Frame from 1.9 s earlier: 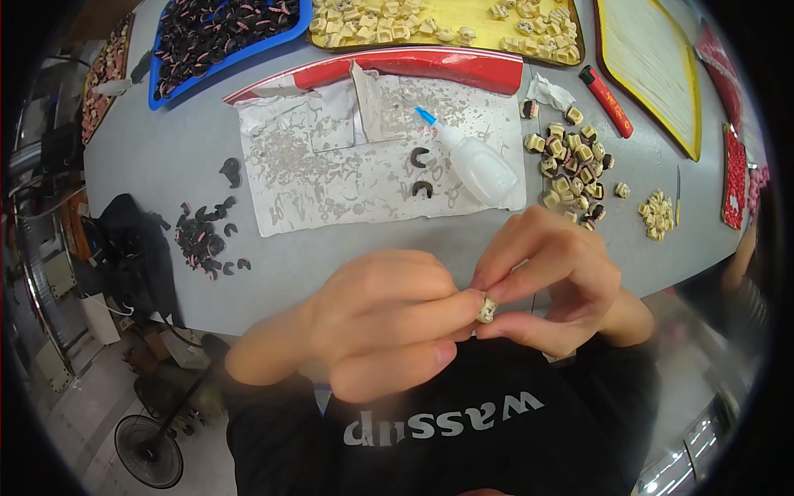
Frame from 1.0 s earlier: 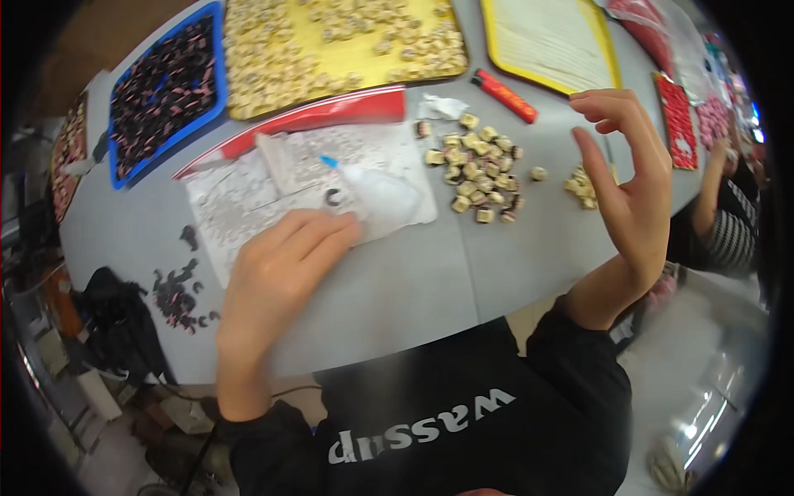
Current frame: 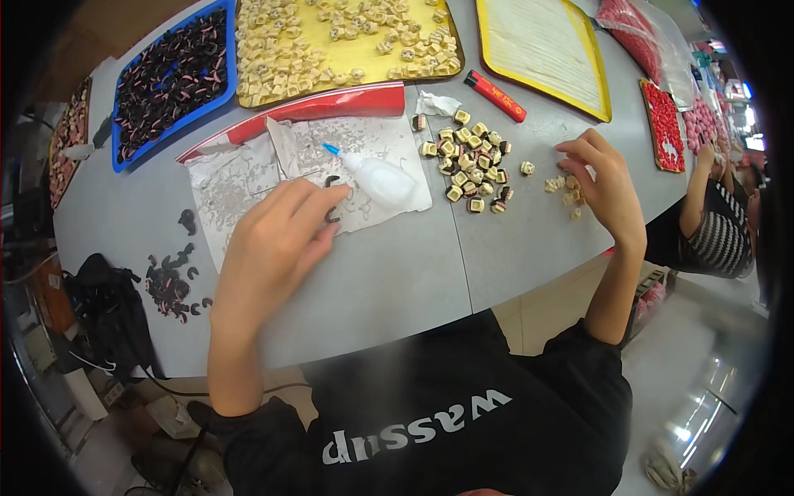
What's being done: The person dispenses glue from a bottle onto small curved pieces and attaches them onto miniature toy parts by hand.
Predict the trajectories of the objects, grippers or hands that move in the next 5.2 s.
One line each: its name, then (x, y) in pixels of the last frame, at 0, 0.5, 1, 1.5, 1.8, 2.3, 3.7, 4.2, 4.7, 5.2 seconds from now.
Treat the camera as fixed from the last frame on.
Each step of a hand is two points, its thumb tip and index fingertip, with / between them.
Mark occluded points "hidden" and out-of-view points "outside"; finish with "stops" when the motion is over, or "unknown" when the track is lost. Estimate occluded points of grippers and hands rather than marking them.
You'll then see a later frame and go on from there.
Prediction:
cream miniature toy head: hidden hidden hidden (398, 199) (408, 220) (404, 231) (410, 290) (411, 311) (394, 287) (408, 300)
black C-shaped piece: (331, 216) (348, 221) (346, 218) (343, 213) (364, 225) (372, 231) (394, 282) (384, 283) (374, 284) (390, 294)
left hand: (326, 231)/(340, 195) (339, 232)/(353, 200) (348, 235)/(362, 207) (347, 225)/(330, 191) (365, 239)/(346, 205) (380, 249)/(359, 213) (394, 290)/(359, 303) (405, 329)/(368, 324) (396, 318)/(349, 232) (399, 328)/(379, 238)
right hand: (572, 164)/(569, 152) (564, 156)/(560, 143) (555, 149)/(542, 134) (417, 203)/(390, 189) (416, 230)/(394, 203) (414, 242)/(398, 212) (425, 309)/(424, 212) (425, 326)/(424, 233) (413, 310)/(399, 243) (408, 317)/(394, 277)

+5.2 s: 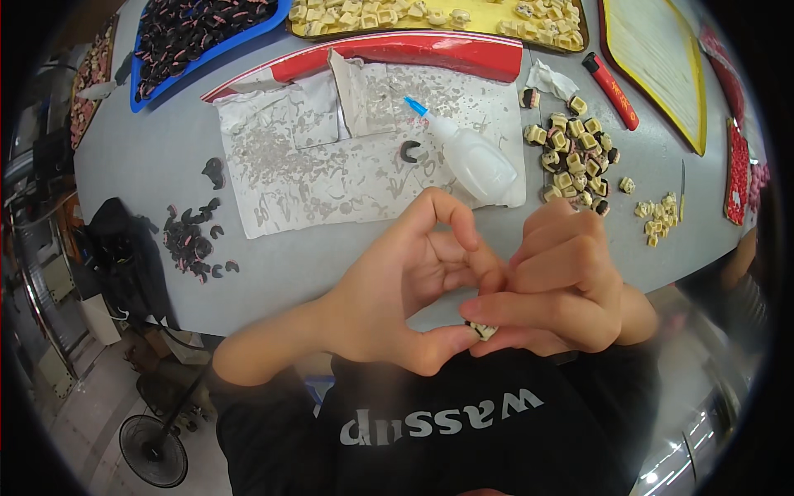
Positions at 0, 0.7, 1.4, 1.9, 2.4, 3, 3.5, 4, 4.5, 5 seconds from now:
cream miniature toy head: (484, 329) (483, 300) (491, 318) (498, 313) (500, 302) (486, 296) (599, 152) hidden hidden hidden
black C-shaped piece: (470, 325) (470, 297) (489, 314) (481, 313) (492, 314) (474, 292) hidden hidden hidden hidden
left hand: (464, 356)/(466, 240) (473, 323)/(436, 239) (471, 325)/(456, 335) (491, 339)/(475, 311) (493, 344)/(471, 277) (475, 321)/(449, 242) outside outside unknown
right hand: (475, 340)/(477, 302) (476, 315)/(487, 286) (488, 345)/(521, 278) (500, 340)/(509, 288) (490, 321)/(508, 286) (476, 307)/(490, 280) (593, 170)/(597, 148) (592, 102)/(596, 90) (601, 82)/(604, 75) (601, 67)/(605, 63)

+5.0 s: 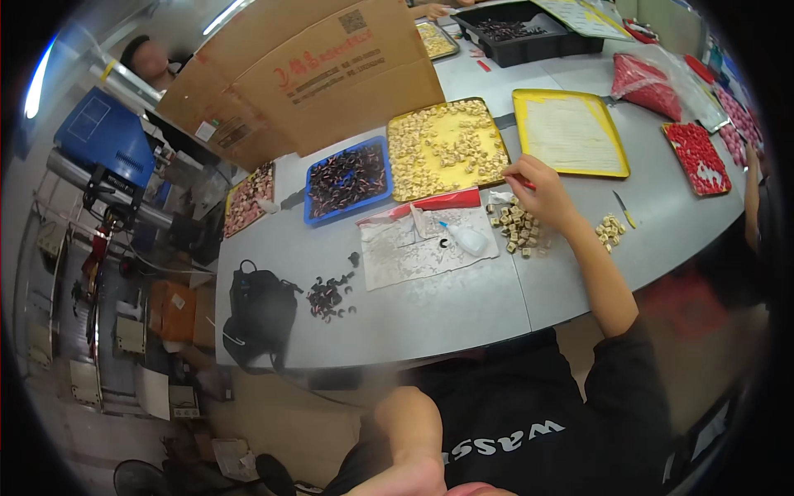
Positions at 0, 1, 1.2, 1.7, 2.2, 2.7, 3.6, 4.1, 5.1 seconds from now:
left hand: outside outside outside (373, 491)/(385, 492) (369, 473)/(390, 469) (409, 285)/(423, 272) (436, 269)/(436, 253) (438, 260)/(439, 243) (446, 263)/(445, 249)
right hand: (509, 179)/(509, 176) (510, 191)/(507, 185) (511, 193)/(508, 187) (510, 194)/(507, 189) (509, 198)/(505, 190) (514, 193)/(506, 186) (516, 192)/(510, 185) (484, 338)/(459, 340) (456, 389)/(457, 383)

